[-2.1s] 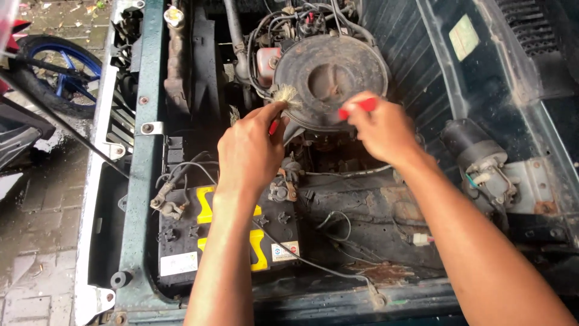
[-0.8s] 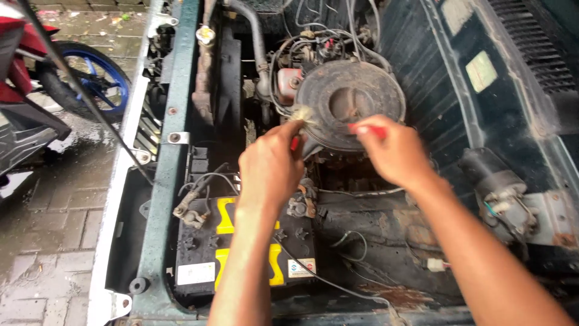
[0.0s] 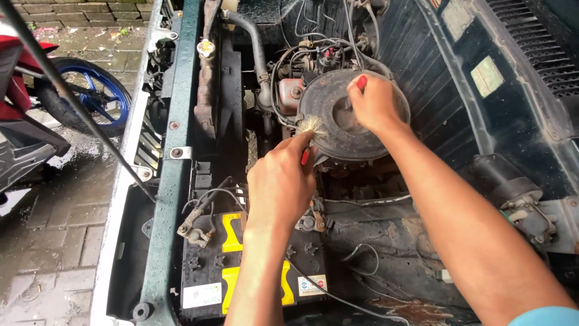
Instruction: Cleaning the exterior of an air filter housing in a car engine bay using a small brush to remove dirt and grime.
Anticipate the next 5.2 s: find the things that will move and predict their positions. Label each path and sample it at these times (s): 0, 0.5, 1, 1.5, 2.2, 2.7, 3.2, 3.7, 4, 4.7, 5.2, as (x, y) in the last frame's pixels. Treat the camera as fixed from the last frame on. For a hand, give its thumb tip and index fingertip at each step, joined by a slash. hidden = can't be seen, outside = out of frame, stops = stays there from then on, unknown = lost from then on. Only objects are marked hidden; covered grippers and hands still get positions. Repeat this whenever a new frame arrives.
red-handled flat brush with dark bristles: (358, 91) (378, 94) (369, 95) (377, 100) (367, 103) (365, 107) (361, 92) (355, 99) (391, 81) (387, 75) (360, 53)
right hand: (355, 80)/(349, 91) (376, 94)/(372, 105) (367, 96)/(364, 100) (376, 101)/(373, 109) (363, 101)/(363, 111) (361, 103)/(361, 115) (365, 88)/(356, 92) (356, 95)/(350, 100) (383, 78)/(381, 77) (384, 76)/(389, 78) (352, 53)/(348, 57)

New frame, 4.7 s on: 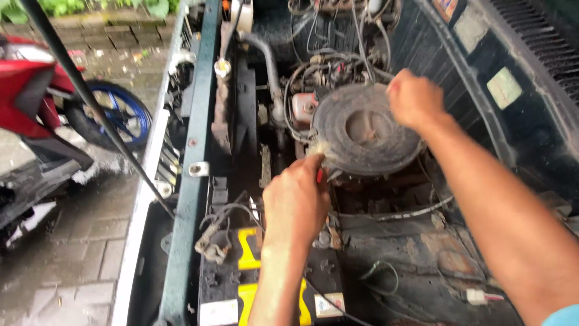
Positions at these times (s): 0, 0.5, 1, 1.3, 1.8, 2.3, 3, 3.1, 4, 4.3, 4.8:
red-handled brush with pale splayed bristles: (319, 161) (322, 164) (320, 163) (316, 161) (314, 161) (325, 165) (299, 156) (301, 156) (308, 163) (336, 168) (330, 164)
red-handled flat brush with dark bristles: (394, 88) (366, 68) (329, 108) (349, 148) (331, 109) (343, 77) (333, 133) (344, 140) (436, 98) (424, 83) (384, 138)
left hand: (324, 178)/(323, 162) (326, 175)/(324, 162) (323, 174)/(322, 161) (318, 174)/(318, 160) (318, 175)/(316, 161) (329, 177)/(329, 164) (304, 166)/(301, 155) (305, 167)/(302, 156) (310, 175)/(310, 162) (339, 177)/(342, 162) (331, 176)/(333, 164)
right hand: (391, 89)/(396, 91) (358, 69)/(355, 73) (324, 115)/(321, 114) (338, 148)/(343, 160) (327, 107)/(326, 111) (337, 80)/(335, 79) (330, 131)/(328, 133) (339, 139)/(339, 144) (427, 83)/(436, 109) (417, 86)/(424, 95) (387, 134)/(386, 143)

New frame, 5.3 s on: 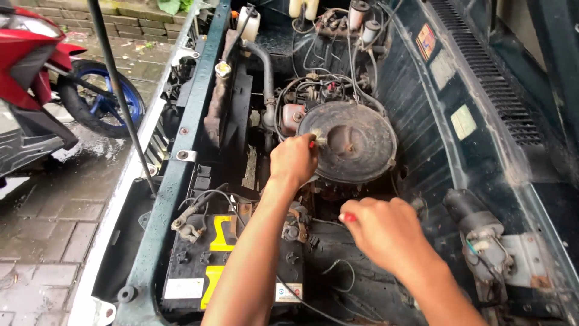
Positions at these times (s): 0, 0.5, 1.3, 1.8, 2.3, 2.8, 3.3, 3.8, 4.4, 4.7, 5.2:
red-handled brush with pale splayed bristles: (316, 141) (329, 113) (334, 101) (359, 119) (391, 133) (366, 134) (329, 112) (338, 125) (326, 148) (326, 147) (328, 156)
red-handled flat brush with dark bristles: (347, 218) (326, 257) (339, 255) (339, 256) hidden hidden hidden (318, 271) (322, 255) (335, 236) (405, 171)
left hand: (312, 148)/(311, 148) (327, 115)/(328, 115) (333, 104)/(334, 112) (356, 120)/(358, 127) (387, 134)/(390, 138) (364, 136)/(368, 136) (329, 119)/(327, 122) (333, 128)/(335, 133) (321, 160)/(321, 155) (324, 155)/(325, 154) (330, 164)/(327, 156)
right hand: (347, 217)/(346, 220) (336, 255)/(334, 253) (340, 256)/(347, 260) (342, 256)/(348, 260) (348, 259)/(349, 263) (325, 265)/(328, 275) (325, 272)/(329, 271) (323, 270)/(331, 279) (326, 256)/(334, 265) (337, 243)/(349, 249) (400, 172)/(393, 168)

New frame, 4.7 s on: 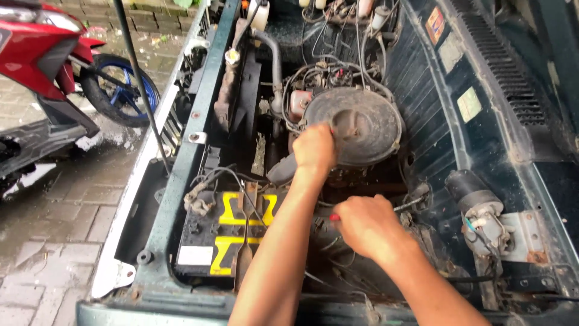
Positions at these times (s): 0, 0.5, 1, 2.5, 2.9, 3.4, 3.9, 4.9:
red-handled brush with pale splayed bristles: (327, 132) (328, 140) (327, 138) (329, 150) (318, 146) (356, 168) (336, 127) (320, 121)
red-handled flat brush with dark bristles: (333, 216) (400, 152) (374, 161) (363, 156) (376, 159) (410, 149) (397, 153) (372, 158)
left hand: (325, 140)/(327, 139) (330, 148)/(327, 141) (330, 146)/(329, 139) (327, 156)/(328, 149) (319, 153)/(315, 152) (350, 172)/(350, 174) (339, 136)/(335, 123) (323, 128)/(319, 119)
right hand: (335, 223)/(347, 229) (395, 153)/(389, 151) (366, 162)/(363, 156) (363, 160)/(358, 157) (367, 161)/(365, 160) (402, 147)/(401, 146) (411, 151)/(396, 150) (385, 154)/(371, 154)

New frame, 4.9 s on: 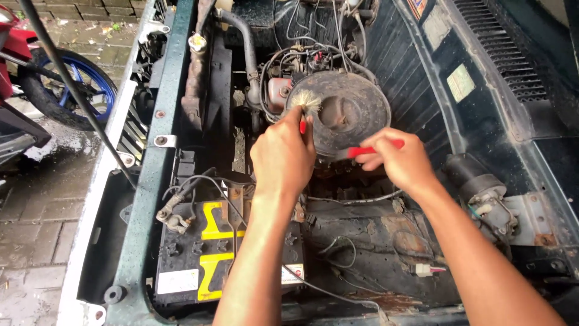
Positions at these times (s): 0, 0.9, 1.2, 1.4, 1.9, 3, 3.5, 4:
red-handled brush with pale splayed bristles: (304, 114) (255, 103) (252, 105) (253, 107) (256, 110) (264, 112) stops
red-handled flat brush with dark bristles: (364, 151) (301, 155) (295, 144) (291, 136) (281, 116) (313, 149) (329, 179) (320, 176)
left hand: (309, 122)/(303, 112) (260, 111)/(254, 103) (257, 113)/(251, 106) (258, 114)/(250, 107) (259, 119)/(252, 109) (270, 122)/(260, 113) stops
right hand: (378, 146)/(362, 147) (299, 160)/(301, 160) (286, 132)/(295, 135) (285, 135)/(298, 137) (279, 122)/(290, 130) (302, 150)/(313, 157) (328, 194)/(335, 187) (327, 196)/(326, 187)

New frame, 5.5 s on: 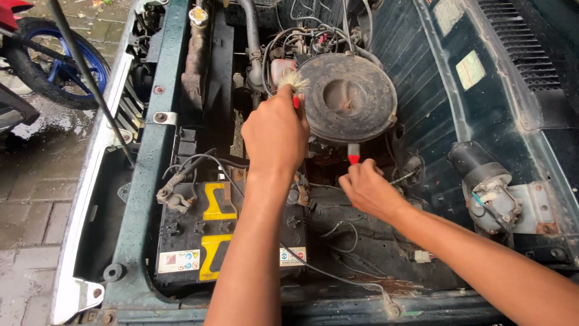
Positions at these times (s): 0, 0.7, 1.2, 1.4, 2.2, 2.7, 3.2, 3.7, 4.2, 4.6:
red-handled brush with pale splayed bristles: (295, 92) (304, 95) (309, 98) (309, 99) (331, 126) (329, 130) (331, 135) (327, 123) (351, 144) (331, 134)
red-handled flat brush with dark bristles: (354, 161) (359, 163) (330, 163) (358, 163) (370, 141) (411, 124) (412, 120) (430, 113) (448, 128) (444, 130)
left hand: (300, 101)/(290, 94) (307, 105)/(297, 100) (312, 107)/(304, 104) (312, 107)/(305, 107) (329, 137)/(327, 130) (326, 137)/(326, 128) (326, 143)/(328, 134) (330, 131)/(325, 127) (355, 151)/(345, 151) (331, 143)/(327, 141)
right hand: (354, 187)/(357, 179) (361, 181)/(363, 175) (336, 183)/(336, 179) (358, 183)/(363, 176) (371, 145)/(361, 147) (407, 127)/(400, 125) (409, 125)/(405, 126) (431, 112)/(423, 127) (438, 125)/(441, 138) (435, 128)/(438, 142)

